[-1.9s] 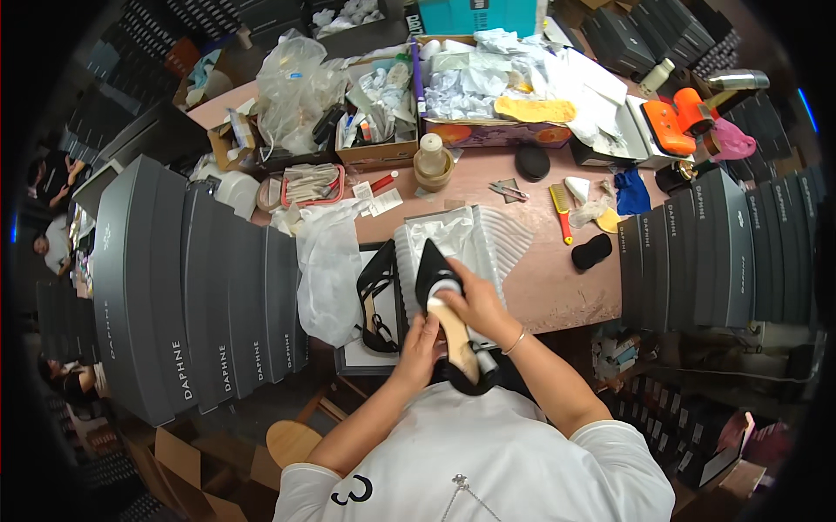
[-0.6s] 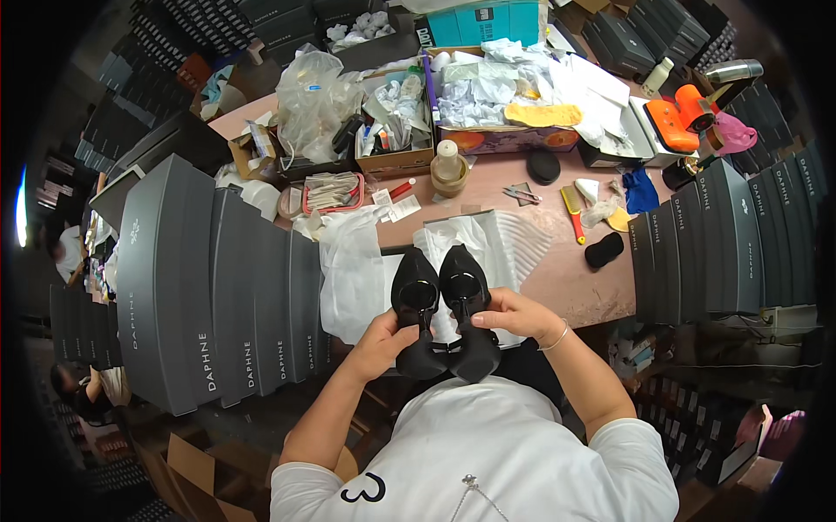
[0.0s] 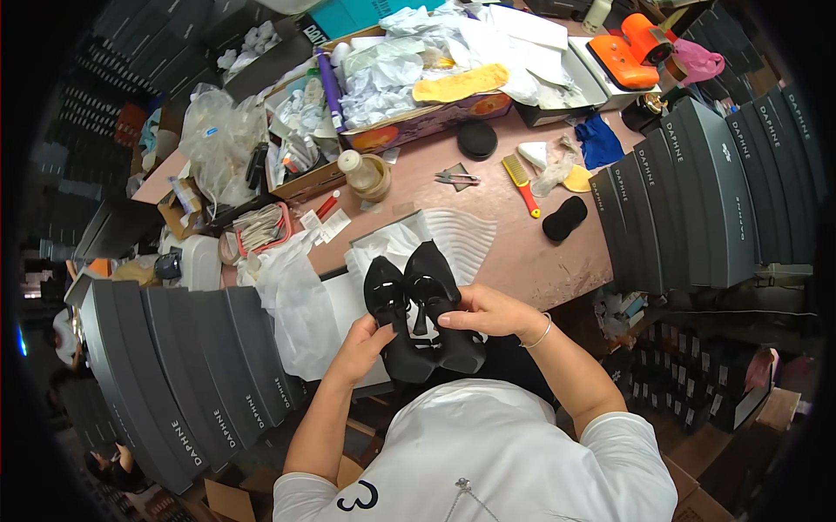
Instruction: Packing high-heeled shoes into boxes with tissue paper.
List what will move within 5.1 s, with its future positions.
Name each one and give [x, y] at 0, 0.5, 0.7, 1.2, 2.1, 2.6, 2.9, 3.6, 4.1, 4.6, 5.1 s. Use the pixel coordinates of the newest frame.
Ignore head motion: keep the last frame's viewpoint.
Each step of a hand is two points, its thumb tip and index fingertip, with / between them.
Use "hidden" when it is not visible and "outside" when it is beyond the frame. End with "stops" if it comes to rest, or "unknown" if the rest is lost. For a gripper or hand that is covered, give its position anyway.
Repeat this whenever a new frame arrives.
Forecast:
black high-heeled shoe: [441, 304] [450, 278] [460, 258] [447, 256] [407, 361] [407, 367] [409, 366] [373, 344] [389, 364] [385, 336] [389, 356]
black high-heeled shoe: [395, 317] [394, 282] stops
black oval sponge pad: [564, 219] [564, 219] [560, 229] [482, 137] [420, 344] [421, 371] [392, 358] [429, 301] [389, 307] [489, 242] [515, 229]
left hand: [395, 328]/[395, 320] [439, 260]/[440, 257] [463, 247]/[448, 222] [456, 261]/[424, 223] [417, 369]/[383, 308] [424, 390]/[375, 314] [426, 396]/[381, 321] [390, 373]/[355, 314] [406, 368]/[373, 302] [401, 343]/[362, 285] [401, 346]/[374, 293]
right hand: [442, 321]/[435, 318] [543, 247]/[537, 228] [570, 232]/[560, 210] [489, 156]/[482, 138] [418, 366]/[394, 358] [433, 386]/[418, 377] [409, 378]/[393, 370] [441, 338]/[420, 332] [422, 333]/[396, 321] [490, 246]/[486, 234] [404, 332]/[383, 289]

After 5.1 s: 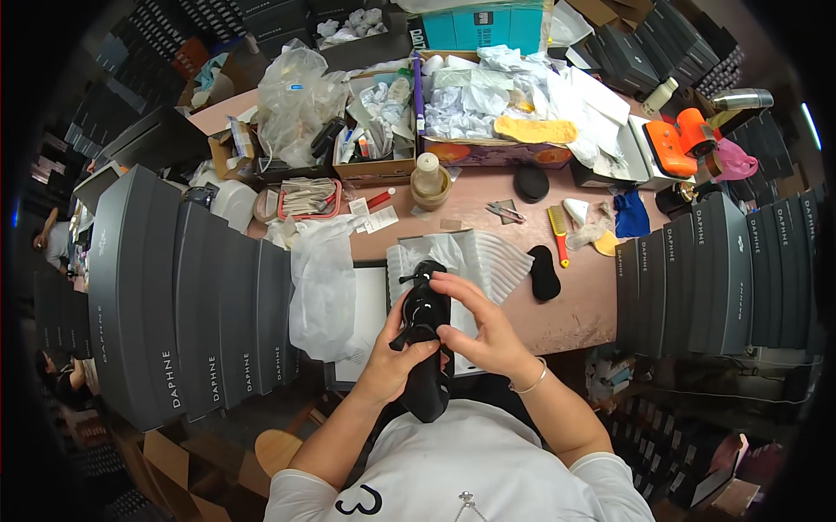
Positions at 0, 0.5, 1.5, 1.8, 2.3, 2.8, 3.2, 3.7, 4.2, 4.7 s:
black high-heeled shoe: [425, 350] [420, 362] [514, 319] [506, 319] [486, 335] [493, 333] [518, 290] stops
black high-heeled shoe: [430, 273] [430, 273] [430, 316] [448, 311] [437, 339] [438, 340] [465, 312] [472, 323] [435, 322] [448, 309]
black oval sponge pad: [543, 273] [543, 273] [543, 273] [543, 273] [543, 273] [543, 273] [543, 273] [469, 305] [509, 289] [597, 280]
left hand: [438, 342]/[419, 289] [433, 361]/[417, 301] [425, 299]/[416, 297] [448, 307]/[433, 302] [427, 367]/[431, 345] [425, 332]/[441, 321] [465, 335]/[464, 307] [476, 340]/[474, 314] [446, 338]/[443, 320] [345, 281]/[332, 250]
right hand: [445, 330]/[439, 285] [461, 311]/[458, 296] [506, 342]/[504, 330] [500, 337]/[497, 325] [483, 369]/[480, 351] [509, 341]/[485, 337] [531, 290]/[536, 281] [515, 318]/[501, 292] [517, 303]/[514, 278] [473, 388]/[453, 332]

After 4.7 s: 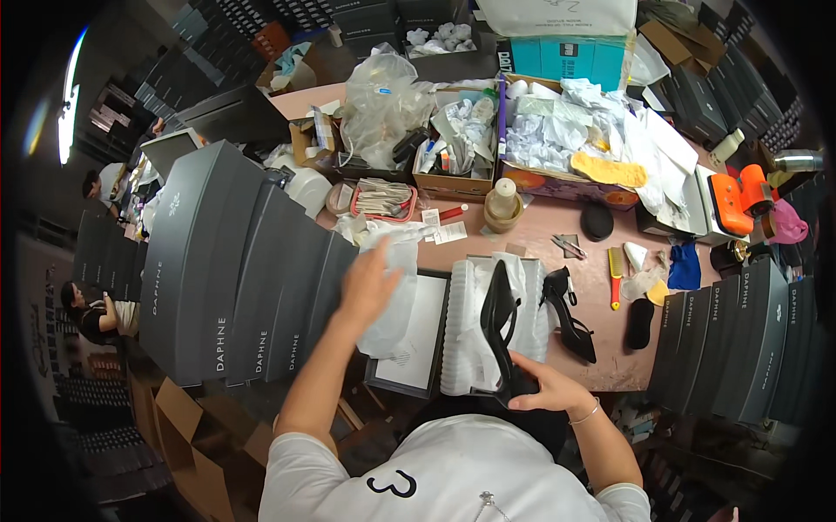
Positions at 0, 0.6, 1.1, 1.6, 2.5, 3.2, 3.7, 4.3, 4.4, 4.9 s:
black high-heeled shoe: [568, 317] [568, 317] [568, 317] [568, 317] [568, 317] [568, 317] [568, 317] [521, 385] [520, 373] [557, 430]
black high-heeled shoe: [500, 329] [553, 359] [486, 390] [469, 312] [460, 293] [591, 379] [478, 320] hidden hidden hidden
translucent white shoe bag: [388, 298] [468, 254] [490, 327] [485, 349] [476, 343] [577, 376] [486, 322] hidden hidden hidden
translucent white shoe bag: [492, 294] [492, 294] [492, 294] [492, 294] hidden [508, 308] [488, 235] [500, 281] [500, 281] [501, 294]
left hand: [408, 286]/[400, 254] [436, 266]/[425, 265] [422, 392]/[440, 367] [499, 461]/[529, 456] [438, 402]/[450, 378] [494, 289]/[489, 283] [459, 278]/[470, 281] [528, 344]/[542, 355] [527, 345]/[530, 346] [506, 350]/[511, 322]
right hand: [508, 408]/[500, 352] [591, 422]/[537, 394] [485, 392]/[480, 371] [444, 367]/[457, 326] [466, 364]/[456, 323] [571, 385]/[572, 366] [485, 347]/[503, 320] [539, 407]/[536, 380] [548, 422]/[560, 379] [586, 473]/[588, 435]

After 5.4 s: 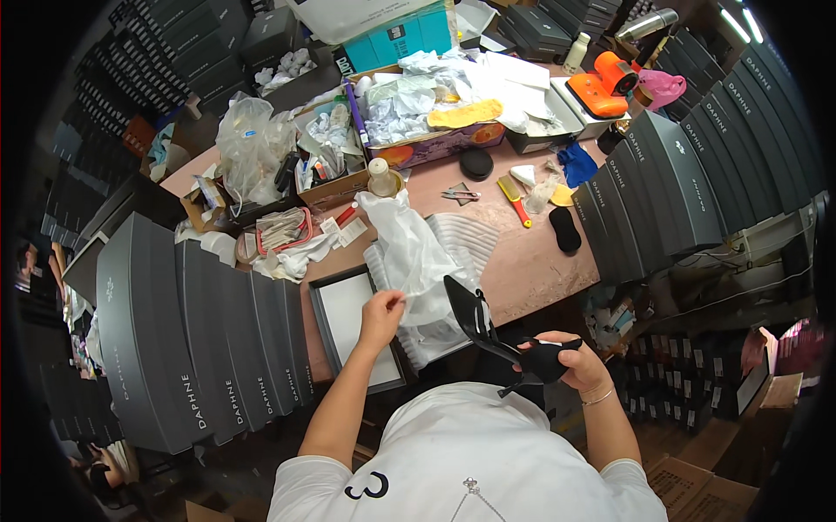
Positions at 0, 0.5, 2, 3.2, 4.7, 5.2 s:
black high-heeled shoe: [503, 342] [462, 293] [529, 231] [503, 241] [552, 237] [436, 275]
translucent white shoe bag: [409, 254] [401, 234] [533, 247] [510, 256] [545, 254] [436, 279]
ribbed white tissue paper: [464, 251] [464, 251] [464, 251] [447, 270] [471, 231] [471, 231]
left hand: [408, 303]/[404, 293] [394, 265]/[398, 255] [436, 366]/[443, 374] [435, 317]/[426, 303] [500, 281]/[500, 250] [415, 281]/[383, 265]
right hand: [565, 349]/[531, 341] [519, 286]/[488, 285] [518, 275]/[517, 260] [551, 307]/[560, 281] [521, 342]/[515, 344] [442, 329]/[449, 284]

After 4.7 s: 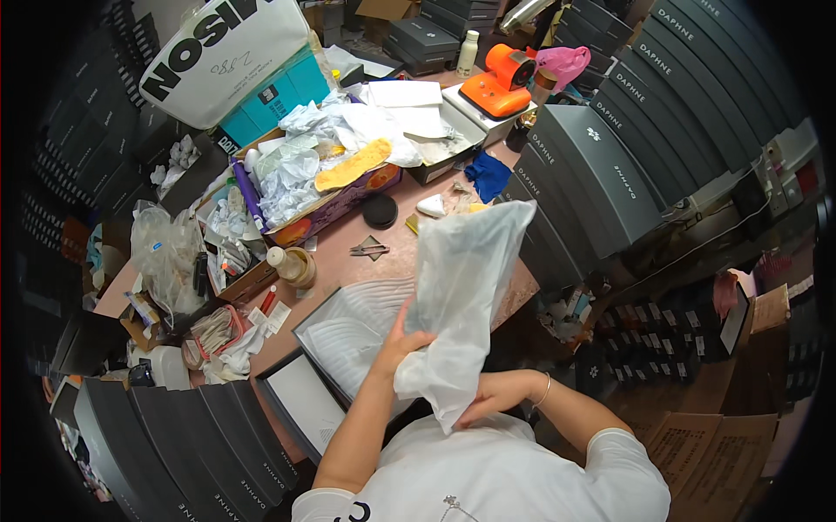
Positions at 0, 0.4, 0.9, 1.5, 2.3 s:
black high-heeled shoe: [470, 274] [362, 349] [362, 334] [345, 348] hidden
translucent white shoe bag: [464, 300] [363, 352] [360, 339] [341, 350] hidden
ribbed white tissue paper: [366, 326] [366, 326] [366, 326] [375, 345] [304, 363]
gray Daphne shoebox lid: [308, 405] [308, 405] [308, 405] [302, 415] [367, 368]
left hand: [427, 336]/[420, 303] [345, 357]/[313, 347] [395, 348]/[358, 337] [334, 394]/[314, 386] [351, 411]/[335, 396]
right hand: [461, 396]/[458, 397] [382, 400]/[378, 353] [415, 357]/[415, 361] [444, 321]/[443, 314] [390, 347]/[394, 328]

